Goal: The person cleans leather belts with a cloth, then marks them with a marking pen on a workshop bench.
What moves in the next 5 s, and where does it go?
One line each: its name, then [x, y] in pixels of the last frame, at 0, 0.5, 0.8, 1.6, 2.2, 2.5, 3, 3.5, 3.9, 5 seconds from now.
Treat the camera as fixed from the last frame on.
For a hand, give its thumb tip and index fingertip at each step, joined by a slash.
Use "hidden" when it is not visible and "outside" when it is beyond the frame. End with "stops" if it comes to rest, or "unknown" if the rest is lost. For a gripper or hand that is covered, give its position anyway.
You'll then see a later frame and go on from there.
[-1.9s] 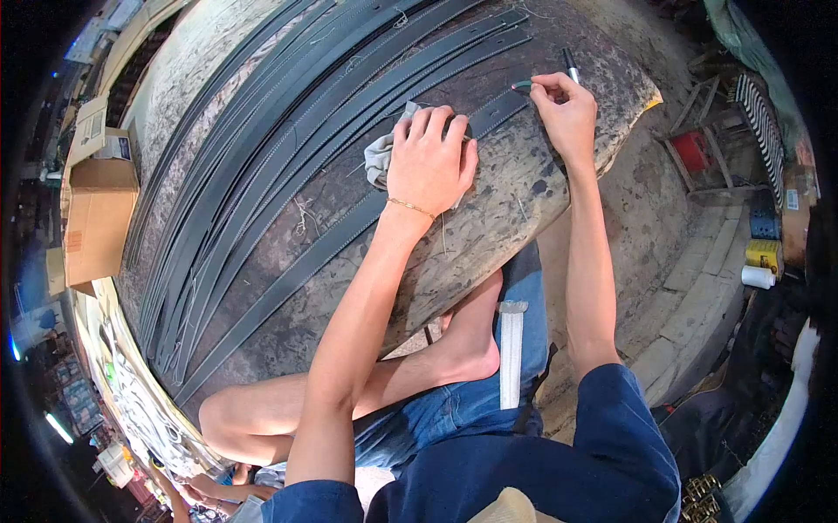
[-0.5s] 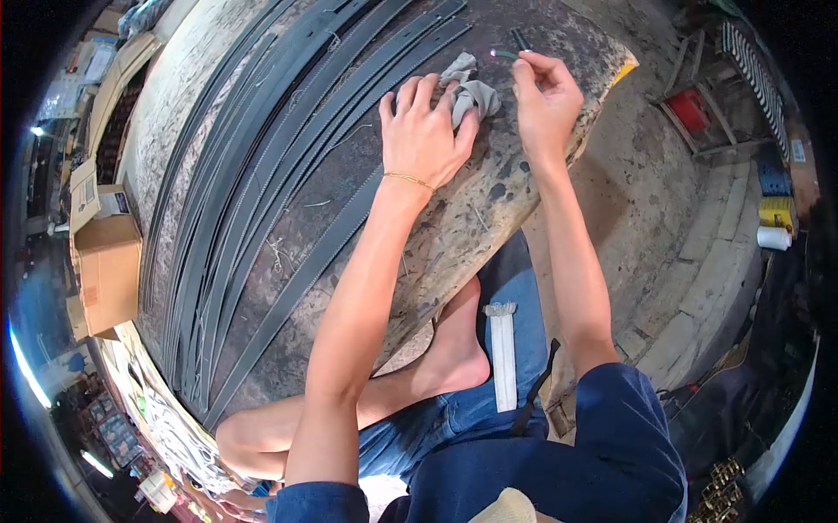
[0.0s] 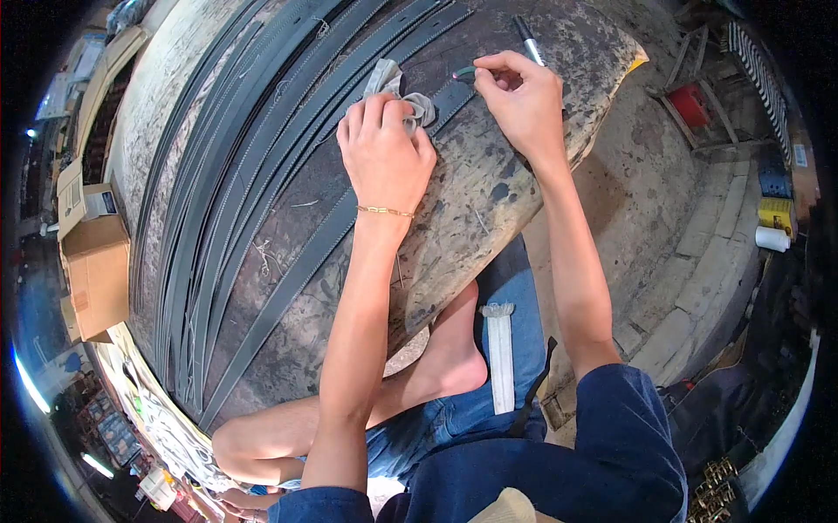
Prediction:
gray cleaning cloth: [399, 97] [396, 88] [429, 72] [398, 86] [398, 85] [413, 103] [411, 92] [427, 88] [452, 82] [415, 91]
thin green stick with glowing tip: [466, 72] [480, 58] [495, 50] [486, 85] [487, 85] [487, 84] [485, 85] [498, 70] [520, 55] [512, 58]
black leather belt: [308, 264] [308, 264] [308, 264] [308, 264] [308, 264] [308, 264] [308, 264] [308, 264] [308, 264] [318, 243]
left hand: [406, 127]/[407, 112] [414, 121]/[415, 99] [456, 108]/[454, 82] [427, 101]/[409, 100] [428, 109]/[410, 103] [416, 133]/[411, 107] [423, 122]/[421, 100] [431, 117]/[435, 90] [485, 116]/[479, 93] [450, 126]/[474, 93]
right hand: [480, 71]/[481, 65] [489, 63]/[489, 58] [508, 56]/[507, 49] [494, 86]/[499, 78] unknown

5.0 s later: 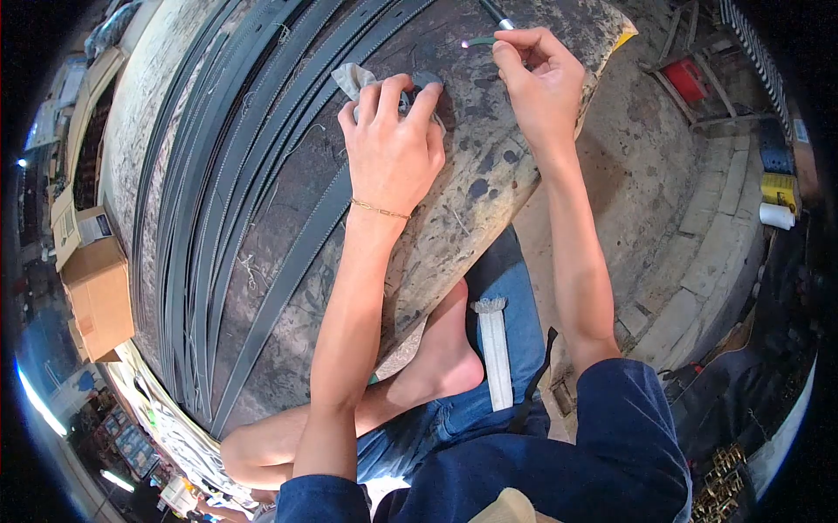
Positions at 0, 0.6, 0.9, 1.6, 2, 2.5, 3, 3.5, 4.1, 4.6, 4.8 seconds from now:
gray cleaning cloth: [377, 89] [368, 82] [360, 90] [359, 91] [357, 90] [357, 89] [357, 89] [357, 90] [385, 138] [445, 93] [442, 89]
thin green stick with glowing tip: [481, 41] [470, 45] [460, 50] [433, 69] [429, 72] [430, 74] [432, 74] [430, 78] [489, 44] [518, 60] [513, 61]
black leather belt: [308, 247] [301, 251] [300, 256] [300, 255] [299, 255] [298, 257] [296, 258] [295, 260] [287, 277] stops
left hand: [419, 122]/[441, 84] [436, 96]/[403, 80] [424, 100]/[404, 100] [411, 100]/[403, 105] [411, 99]/[404, 105] unknown
right hand: [497, 44]/[496, 35] [486, 47]/[484, 42] [474, 52]/[472, 47] [449, 69]/[447, 63] [447, 73]/[447, 68] [448, 76]/[448, 72] [449, 76]/[448, 69] [447, 75]/[448, 68] [501, 51]/[499, 45] [535, 50]/[532, 42] [532, 50]/[530, 42]

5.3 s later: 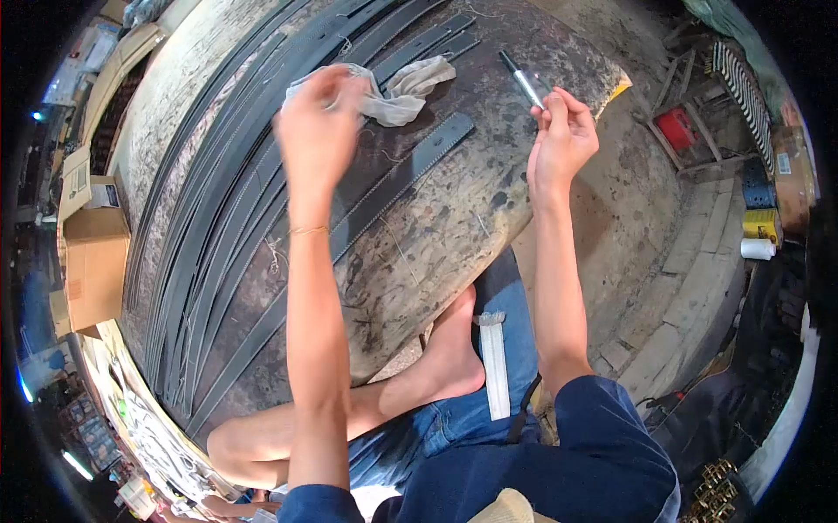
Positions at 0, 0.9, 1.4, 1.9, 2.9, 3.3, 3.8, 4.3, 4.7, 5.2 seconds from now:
gray cleaning cloth: [386, 92] [430, 94] [431, 91] [392, 94] [396, 100] [399, 104] [399, 101] [402, 100] [377, 103] [353, 160]
thin green stick with glowing tip: hidden hidden [591, 132] [548, 91] [510, 77] [510, 76] [510, 76] [502, 78] [500, 79] [508, 80]
left hand: [357, 86]/[342, 76] [462, 121]/[469, 107] [484, 139]/[480, 123] [428, 113]/[419, 108] [454, 141]/[440, 116] [427, 148]/[426, 129] [424, 145]/[432, 107] [435, 134]/[430, 118] [365, 125]/[357, 136] [444, 165]/[454, 143]
right hand: [555, 92]/[554, 87] [624, 130]/[627, 120] [602, 138]/[603, 133] [559, 104]/[563, 94] [518, 87]/[520, 80] [518, 88]/[519, 80] [519, 87]/[520, 78] [513, 88]/[512, 80] [509, 85]/[510, 78] [522, 84]/[520, 75]

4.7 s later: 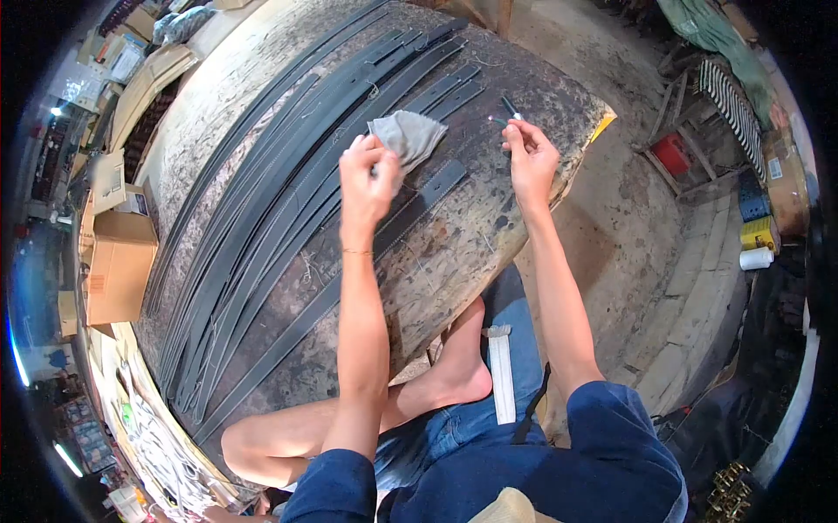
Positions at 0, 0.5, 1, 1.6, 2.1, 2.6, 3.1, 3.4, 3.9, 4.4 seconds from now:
gray cleaning cloth: [403, 141] [386, 183] [389, 178] [393, 172] [389, 179] stops
thin green stick with glowing tip: [500, 122] [506, 122] [503, 131] [511, 137] hidden hidden hidden hidden hidden hidden
left hand: [394, 159]/[386, 168] [456, 193]/[464, 175] [455, 193]/[452, 169] [453, 194]/[446, 169] stops
right hand: [507, 127]/[508, 120] [517, 125]/[516, 118] [511, 126]/[518, 120] [525, 126]/[530, 119] [586, 122]/[584, 115] [586, 129]/[578, 122] [584, 129]/[579, 119] [583, 133]/[579, 119] [579, 121]/[580, 112] [572, 116]/[573, 109]

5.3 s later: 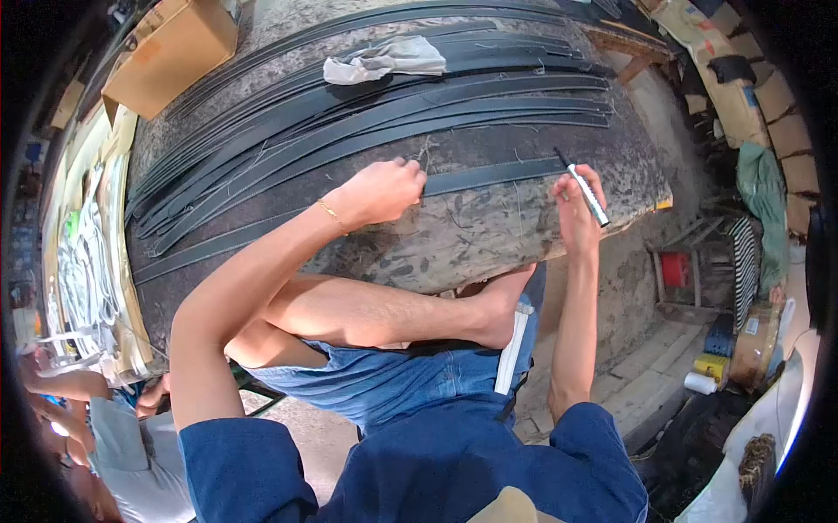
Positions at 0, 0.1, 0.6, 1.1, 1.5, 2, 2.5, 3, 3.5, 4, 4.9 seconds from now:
silver marker pen: [585, 191] [570, 183] [545, 171] [564, 181] [532, 173] [552, 174] [443, 169] [478, 124] [382, 172] [378, 174] [403, 157]
black marker cap: [562, 157] [544, 148] [530, 139] [548, 142] [514, 143] [521, 144] [380, 158] [182, 175] [292, 185] [293, 187] [296, 218]
black leather belt: [367, 196] [372, 200] [378, 180] [382, 203] [362, 195] [349, 195] stops
left hand: [418, 202]/[414, 183] [418, 191]/[419, 180] [394, 176]/[381, 164] [423, 198]/[398, 184] [337, 197]/[323, 183] [359, 152]/[358, 145] [408, 165]/[395, 151] [203, 142]/[208, 167] [323, 189]/[305, 190] [323, 189]/[307, 189] [340, 223]/[323, 231]
right hand: [575, 183]/[575, 165] [558, 170]/[557, 159] [532, 155]/[536, 147] [560, 161]/[556, 150] [521, 156]/[524, 148] [542, 156]/[538, 147] [408, 152]/[420, 148] [452, 111]/[449, 95] [361, 171]/[370, 175] [357, 175]/[369, 178] [381, 150]/[384, 148]

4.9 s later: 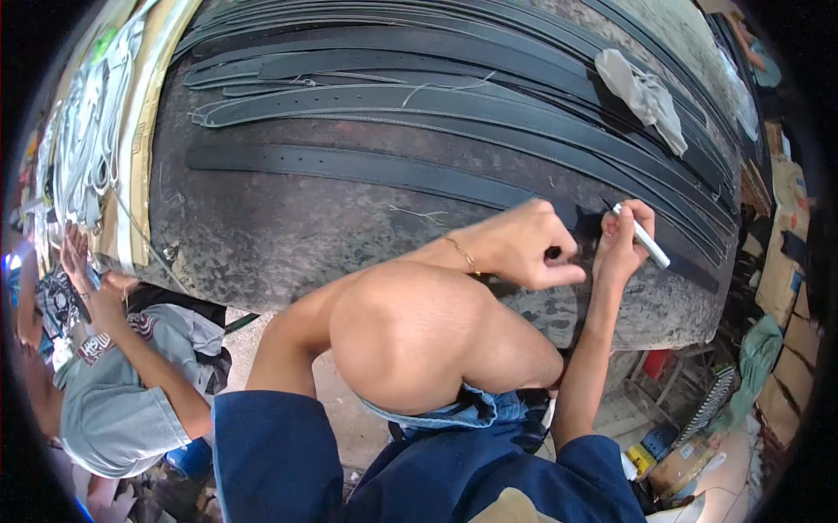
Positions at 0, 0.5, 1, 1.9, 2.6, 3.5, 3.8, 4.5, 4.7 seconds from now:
silver marker pen: [642, 237] [609, 213] [531, 182] [663, 272] [658, 271] [699, 290] [697, 289] [693, 293] [705, 300]
black marker cap: [554, 252] [549, 303] [548, 307] [552, 293] [552, 293] [541, 291] [541, 290] [550, 276] [548, 274]
left hand: [574, 274]/[539, 261] [548, 351]/[522, 321] [541, 354]/[522, 321] [572, 326]/[533, 317] [573, 324]/[536, 319] [555, 322]/[530, 312] [556, 321]/[531, 314] [562, 303]/[532, 300] [557, 275]/[532, 273]
right hand: [623, 205]/[625, 204] [579, 193]/[585, 178] [486, 176]/[493, 180] [652, 249]/[655, 247] [646, 242]/[646, 245] [693, 270]/[689, 272] [691, 266]/[688, 271] [695, 272]/[698, 275] [707, 282]/[709, 281]

